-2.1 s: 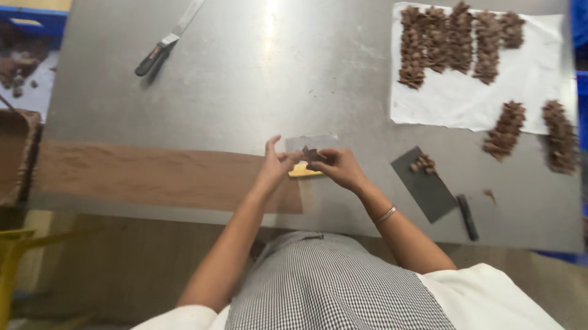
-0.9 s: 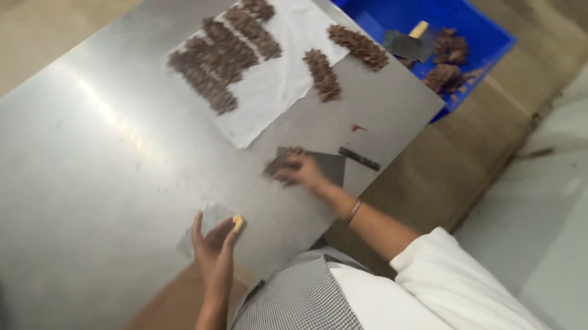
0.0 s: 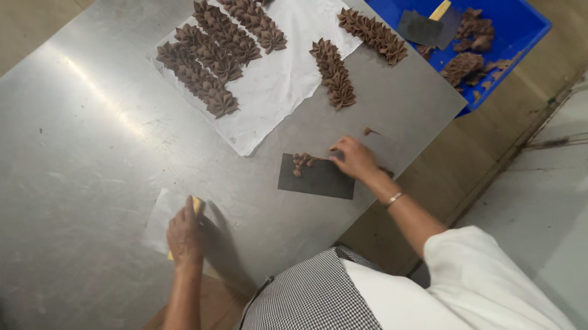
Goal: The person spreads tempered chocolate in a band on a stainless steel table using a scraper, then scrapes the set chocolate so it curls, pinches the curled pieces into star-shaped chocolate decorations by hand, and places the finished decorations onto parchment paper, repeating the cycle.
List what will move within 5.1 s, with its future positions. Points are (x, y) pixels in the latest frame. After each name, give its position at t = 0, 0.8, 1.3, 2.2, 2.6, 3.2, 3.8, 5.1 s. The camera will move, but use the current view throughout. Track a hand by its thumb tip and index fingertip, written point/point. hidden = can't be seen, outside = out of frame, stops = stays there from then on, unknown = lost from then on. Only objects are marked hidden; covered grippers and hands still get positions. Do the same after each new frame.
black-handled metal scraper: (369, 152) (369, 152) (306, 195) (242, 260) (296, 249) (284, 260) (289, 297) (277, 284)
dark rectangular plate with chocolate scraps: (316, 176) (316, 176) (316, 176) (294, 212) (268, 267) (342, 173) stops
left hand: (195, 219)/(190, 198) (260, 289)/(261, 269) (267, 253)/(258, 231) (257, 231)/(250, 219) (276, 244)/(274, 232) (269, 269)/(270, 250) (278, 321)/(270, 303) (259, 299)/(258, 285)
right hand: (332, 160)/(334, 151) (331, 192)/(332, 180) (313, 199)/(309, 193) (318, 209)/(321, 210) (293, 273)/(289, 256) (278, 269)/(261, 257) (285, 311)/(273, 294) (268, 298)/(258, 283)

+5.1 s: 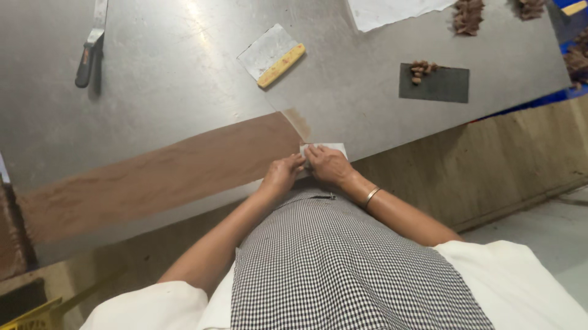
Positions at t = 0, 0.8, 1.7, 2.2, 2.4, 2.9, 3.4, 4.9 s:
yellow-handled metal scraper: (272, 56) (272, 56) (272, 56) (294, 87) (354, 150) (330, 173) (308, 121) (281, 97)
black-handled metal scraper: (322, 158) (314, 134) (371, 72) stops
star-shaped chocolate decoration: hidden hidden hidden hidden hidden hidden (281, 128) (267, 109)
left hand: (302, 163)/(305, 152) (293, 141)/(295, 130) (215, 214)/(205, 199) (280, 190)/(254, 170) (319, 195)/(290, 161) (325, 200)/(297, 156) (307, 154)/(288, 135) (259, 113)/(235, 102)
right hand: (312, 164)/(309, 147) (301, 143)/(296, 128) (311, 79)/(296, 64) (313, 89)/(296, 86) (364, 164)/(347, 147) (334, 189)/(322, 163) (310, 136)/(295, 121) (274, 113)/(270, 114)

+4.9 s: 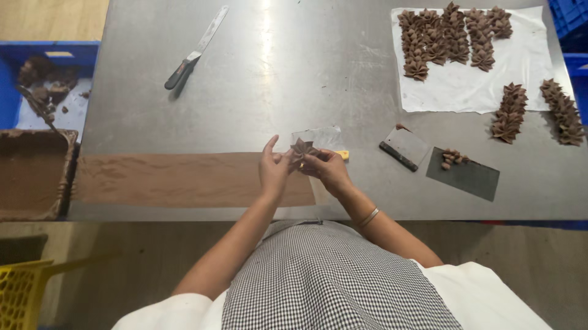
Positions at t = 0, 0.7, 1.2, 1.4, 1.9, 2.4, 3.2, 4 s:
yellow-handled metal scraper: (318, 145) (308, 153) (302, 158) (307, 154) (304, 118) (309, 115) stops
black-handled metal scraper: (404, 148) (404, 148) (404, 148) (404, 148) (404, 148) (404, 148) (404, 148) (357, 198)
dark rectangular plate with chocolate scraps: (463, 174) (463, 174) (463, 174) (463, 174) (463, 174) (463, 174) (446, 191) (408, 166)
star-shaped chocolate decoration: (302, 151) (458, 143) (496, 149) (495, 147) (505, 144) stops
left hand: (294, 153)/(277, 137) (293, 163)/(284, 137) (290, 182)/(306, 161) (291, 176)/(310, 161) (287, 139)/(305, 123) (266, 195)/(271, 174) (261, 207)/(270, 193) (243, 222)/(240, 218)
right hand: (307, 156)/(303, 156) (453, 147)/(448, 150) (489, 146)/(503, 150) (494, 144)/(510, 149) (419, 147)/(422, 145) (408, 167)/(409, 167) (450, 190)/(444, 181) (327, 221)/(336, 198)

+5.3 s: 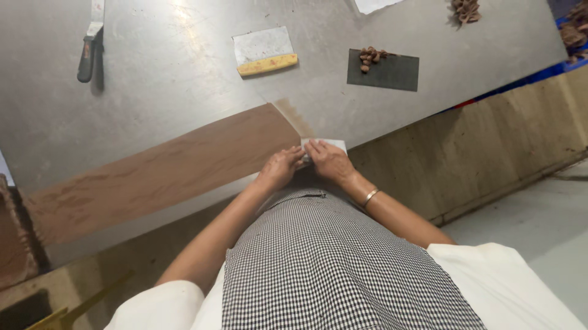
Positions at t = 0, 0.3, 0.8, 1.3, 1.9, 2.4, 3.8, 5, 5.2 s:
yellow-handled metal scraper: (265, 51) (265, 51) (265, 51) (265, 51) (265, 51) (265, 51) (324, 162) (278, 93) (269, 96)
black-handled metal scraper: (323, 151) (320, 144) (308, 140) (299, 120) (305, 86) (237, 49) outside stops
star-shaped chocolate decoration: hidden hidden hidden hidden hidden hidden hidden (240, 96) (244, 80)
left hand: (300, 166)/(303, 153) (295, 159)/(299, 147) (286, 150)/(288, 138) (276, 136)/(278, 124) (239, 130)/(232, 108) (231, 218)/(217, 204) (318, 194)/(285, 152) (267, 114)/(249, 105) (259, 100)/(226, 96)
right hand: (315, 162)/(308, 146) (310, 155)/(303, 140) (299, 144)/(289, 129) (287, 129)/(277, 115) (302, 87)/(290, 74) (225, 57)/(225, 48) (327, 184)/(313, 160) (246, 102)/(240, 92) (252, 86)/(247, 79)

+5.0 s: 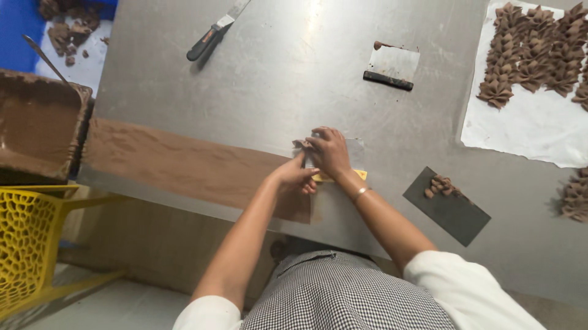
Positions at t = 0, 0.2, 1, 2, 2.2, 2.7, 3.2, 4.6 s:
yellow-handled metal scraper: (338, 160) (328, 160) (333, 179) (337, 159) (334, 158) (319, 106) stops
black-handled metal scraper: (392, 67) (392, 67) (392, 67) (392, 67) (392, 67) (391, 65) (357, 209) (340, 226)
dark rectangular plate with chocolate scraps: (447, 206) (447, 206) (447, 206) (447, 206) (447, 206) (447, 206) (447, 206) (363, 199)
star-shaped chocolate decoration: (304, 145) (316, 136) (319, 185) (422, 121) stops
left hand: (318, 169)/(310, 148) (319, 154)/(295, 132) (311, 185)/(303, 161) (303, 189)/(300, 164) (304, 181)/(307, 163) (280, 190)/(284, 171) (296, 197)/(305, 183) (317, 230)/(341, 222)
right hand: (307, 148)/(308, 138) (320, 140)/(320, 131) (323, 188)/(322, 180) (413, 125)/(432, 114) (341, 192)/(335, 176) (363, 77)/(361, 72) (338, 215)/(336, 202) (373, 216)/(378, 209)

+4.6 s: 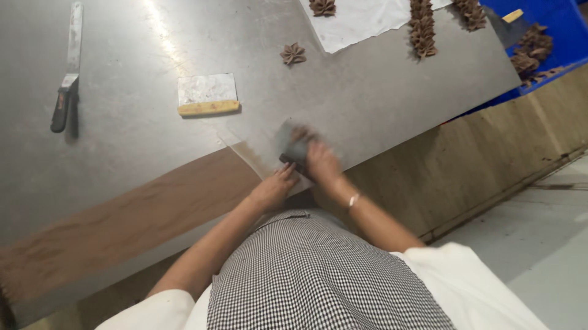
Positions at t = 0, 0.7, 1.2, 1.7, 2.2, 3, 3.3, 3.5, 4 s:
black-handled metal scraper: (296, 174) (305, 175) (282, 192) (286, 205) (282, 197) (271, 174) (265, 168) (261, 162) (319, 107)
dark rectangular plate with chocolate scraps: (299, 145) (368, 108) stops
left hand: (285, 197)/(298, 176) (240, 214)/(235, 200) (265, 217)/(262, 195) (265, 218)/(268, 203) (263, 206)/(267, 192) (250, 184)/(254, 171) (245, 176)/(248, 163) (241, 175)/(243, 162) (186, 200)/(180, 179)
right hand: (317, 153)/(317, 146) (315, 186)/(300, 172) (291, 192)/(283, 179) (279, 218)/(275, 201) (275, 202)/(270, 189) (261, 178)/(254, 168) (254, 173)/(246, 162) (250, 169)/(241, 158) (304, 113)/(296, 96)

